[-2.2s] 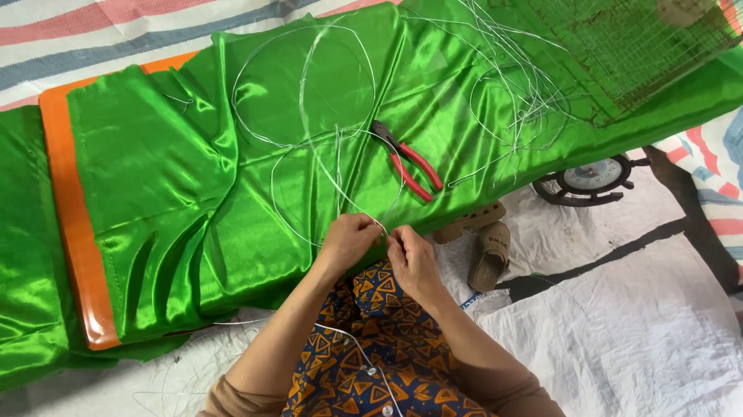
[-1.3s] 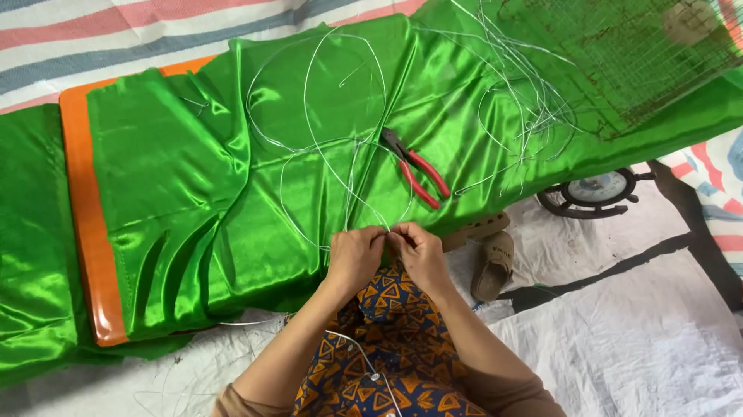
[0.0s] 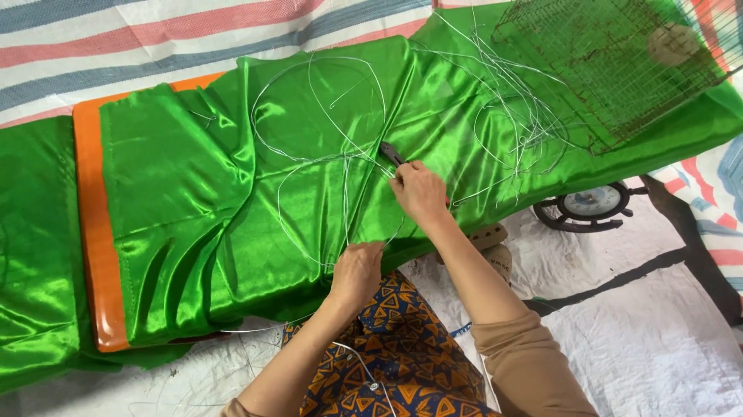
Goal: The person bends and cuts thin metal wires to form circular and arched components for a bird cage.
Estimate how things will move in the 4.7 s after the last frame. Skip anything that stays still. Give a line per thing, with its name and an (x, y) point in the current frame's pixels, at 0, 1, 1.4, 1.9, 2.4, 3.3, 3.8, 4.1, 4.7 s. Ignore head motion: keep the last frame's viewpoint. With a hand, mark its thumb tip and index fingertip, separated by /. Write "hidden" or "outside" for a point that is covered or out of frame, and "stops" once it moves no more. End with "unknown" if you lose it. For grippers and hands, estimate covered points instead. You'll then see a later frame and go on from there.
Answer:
wire ring with cross wires: (344, 212) (341, 215) (342, 214) (338, 213) (340, 216) (341, 219) (358, 216) (368, 217) (376, 213)
plain wire loop: (318, 109) (318, 109) (318, 109) (318, 109) (318, 109) (318, 109) (318, 109) (318, 109) (301, 80)
long thin wire: (334, 124) (325, 124) (333, 129) (307, 143) (297, 149) (299, 140) (309, 129) (317, 116) (315, 90)
left hand: (379, 255)/(383, 251) (374, 256)/(381, 252) (377, 253)/(382, 247) (376, 254)/(381, 252) (382, 255)/(381, 262) (379, 259)/(375, 265) (390, 255)/(384, 260) (285, 153)/(270, 133) (239, 112)/(234, 108)
right hand: (396, 182)/(398, 179) (382, 178)/(387, 178) (390, 201)/(399, 205) (397, 230)/(393, 215) (384, 253)/(377, 246) (355, 219)/(363, 221) (381, 231)/(383, 234) (392, 225)/(388, 225) (393, 220)/(394, 216)

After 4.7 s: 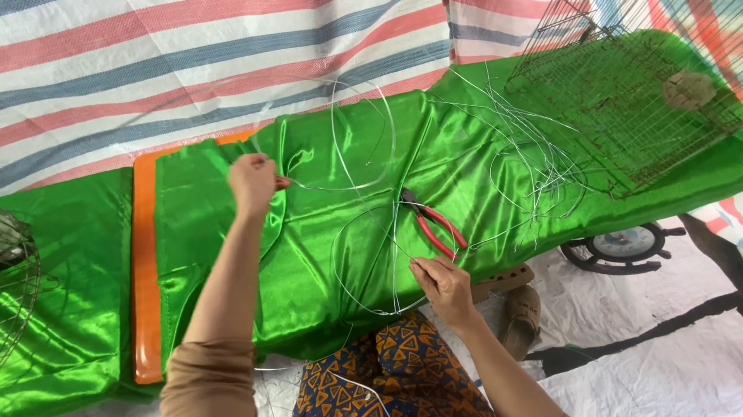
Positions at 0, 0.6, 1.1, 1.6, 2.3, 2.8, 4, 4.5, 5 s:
wire ring with cross wires: (392, 258) (360, 274) (360, 280) (355, 280) (353, 279) (353, 274) (361, 241) (353, 239) (350, 242)
plain wire loop: (325, 133) (241, 151) (233, 150) (311, 154) stops
long thin wire: (336, 145) (219, 221) (194, 235) (210, 215) (124, 321) (272, 266) (385, 167) (384, 162) (394, 159)
left hand: (268, 164)/(264, 160) (183, 208)/(187, 208) (173, 201)/(173, 203) (189, 231)/(197, 239) (47, 342)/(2, 329) (340, 310)/(329, 278) (386, 293)/(379, 281) (375, 286)/(373, 275) (358, 297)/(356, 290)
right hand: (409, 265)/(410, 261) (376, 288)/(374, 283) (376, 285)/(375, 281) (377, 289)/(376, 283) (375, 298)/(369, 288) (369, 295)/(367, 289) (380, 264)/(377, 261) (386, 251)/(382, 251) (386, 242)/(386, 251)

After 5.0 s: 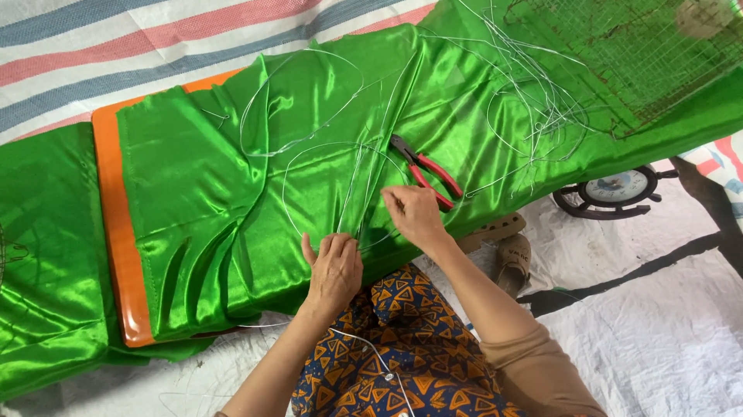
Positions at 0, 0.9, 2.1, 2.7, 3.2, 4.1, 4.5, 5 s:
wire ring with cross wires: (346, 197) (337, 207) (329, 202) (318, 214) (325, 217) (330, 219) (335, 229) (327, 237)
plain wire loop: (300, 102) (300, 102) (291, 98) (248, 188) (232, 193) (200, 217) (213, 260) (232, 256)
long thin wire: (390, 104) (402, 102) (390, 95) (372, 104) (383, 92) (386, 84) (385, 85) (359, 111)
left hand: (357, 253)/(355, 247) (345, 257)/(340, 263) (340, 260)/(338, 261) (327, 186)/(328, 165) (338, 177)/(335, 154) (336, 184)/(335, 151) (340, 190)/(338, 179) (336, 186)/(333, 186)
right hand: (384, 196)/(384, 205) (371, 146)/(377, 158) (362, 135)/(363, 141) (334, 150)/(337, 158) (341, 151)/(345, 162) (343, 156)/(342, 165) (338, 170)/(339, 177) (332, 183)/(329, 173)

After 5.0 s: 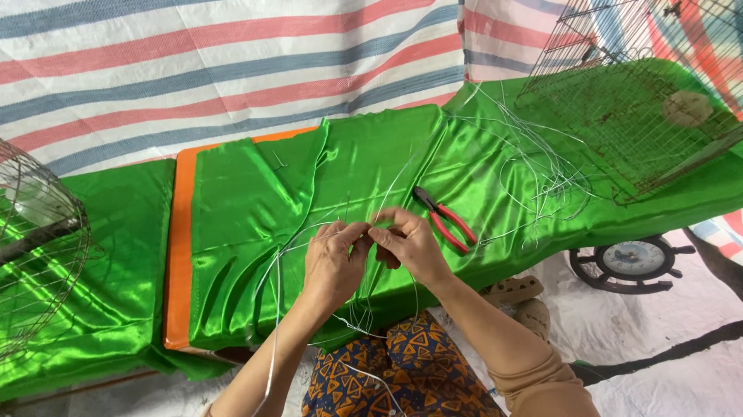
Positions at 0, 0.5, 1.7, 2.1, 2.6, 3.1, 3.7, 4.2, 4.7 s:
wire ring with cross wires: (360, 278) (355, 279) (303, 223) (265, 210) (197, 213) (218, 220) (257, 220) (275, 207) (286, 218)
plain wire loop: (273, 290) (262, 299) (142, 323) (107, 340) outside outside (56, 325) (87, 324) (100, 322)
long thin wire: (397, 176) (408, 146) (258, 165) (270, 148) (245, 162) (302, 133) (301, 109) (336, 94) (343, 139)
left hand: (372, 234)/(369, 235) (371, 236)/(364, 237) (277, 182)/(275, 184) (238, 173)/(236, 175) (132, 158)/(134, 164) (118, 164)/(129, 173) (173, 163)/(178, 166) (189, 166)/(194, 170) (202, 170)/(206, 173)
right hand: (370, 232)/(368, 223) (371, 241)/(357, 215) (278, 170)/(284, 170) (259, 176)/(253, 167) (384, 208)/(366, 173) (406, 137)/(394, 142) (426, 121)/(413, 127) (440, 110)/(428, 113) (404, 139)/(393, 138)

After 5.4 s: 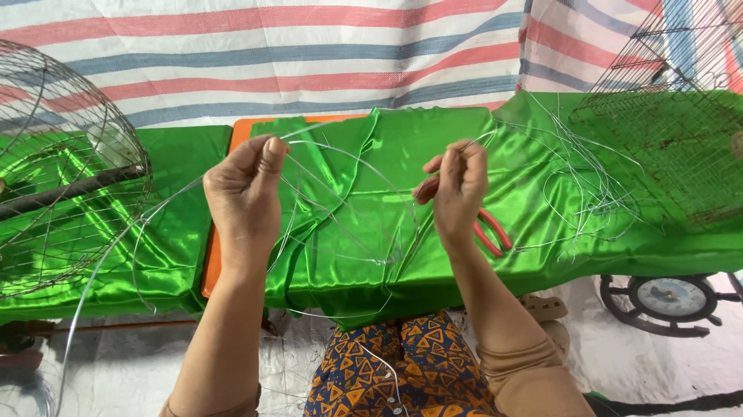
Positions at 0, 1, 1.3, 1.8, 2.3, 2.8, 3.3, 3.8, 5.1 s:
wire ring with cross wires: (337, 203) (317, 197) (314, 200) (319, 206) (317, 210) (320, 217) (323, 226) (318, 216) (348, 222)
plain wire loop: (180, 237) (186, 243) (191, 248) (198, 233) (180, 245) (193, 224) (184, 234) (187, 240) (332, 234)
long thin wire: (401, 112) (384, 101) (373, 130) (384, 130) (390, 124) (408, 128) (415, 123) (398, 144) (420, 151)
left hand: (283, 138)/(290, 145) (251, 136)/(260, 148) (254, 140)/(262, 153) (269, 140)/(274, 152) (267, 140)/(272, 152) (278, 145)/(282, 155) (285, 152)/(288, 158) (279, 153)/(283, 160) (402, 253)/(392, 240)
right hand: (453, 153)/(447, 148) (425, 189)/(419, 182) (400, 215)/(391, 210) (408, 207)/(397, 203) (428, 204)/(417, 197) (455, 189)/(446, 179) (448, 196)/(438, 187) (456, 198)/(447, 186) (452, 214)/(441, 207)

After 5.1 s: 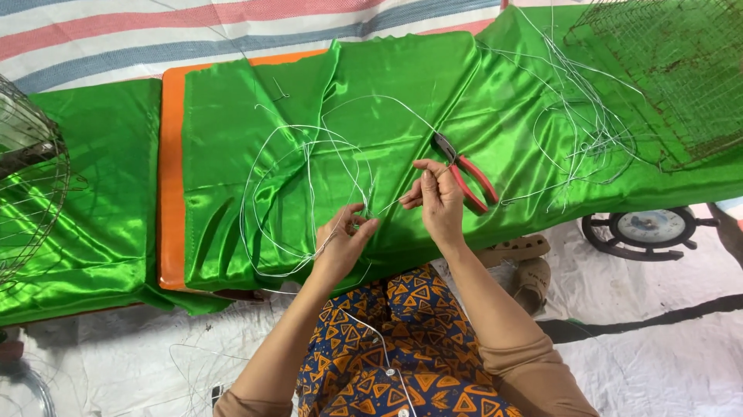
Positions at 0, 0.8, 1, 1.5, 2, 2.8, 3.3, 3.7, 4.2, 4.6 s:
long thin wire: (389, 98) (388, 89) (385, 87) (387, 92) (378, 126) (382, 144) (384, 145) (410, 107) (417, 100) (420, 100)
left hand: (377, 221)/(365, 205) (365, 223)/(362, 212) (358, 219)/(363, 218) (353, 215)/(357, 213) (372, 208)/(364, 208) (363, 211)/(366, 225) (360, 210)/(370, 215) (364, 214)/(365, 220) (355, 218)/(360, 201) (366, 220)/(373, 218)
right hand: (430, 173)/(418, 166) (447, 171)/(436, 161) (447, 172)/(437, 161) (449, 173)/(439, 161) (431, 190)/(424, 177) (391, 208)/(382, 213) (390, 221)/(381, 215) (407, 202)/(395, 203) (403, 196)/(393, 198) (412, 196)/(400, 196)

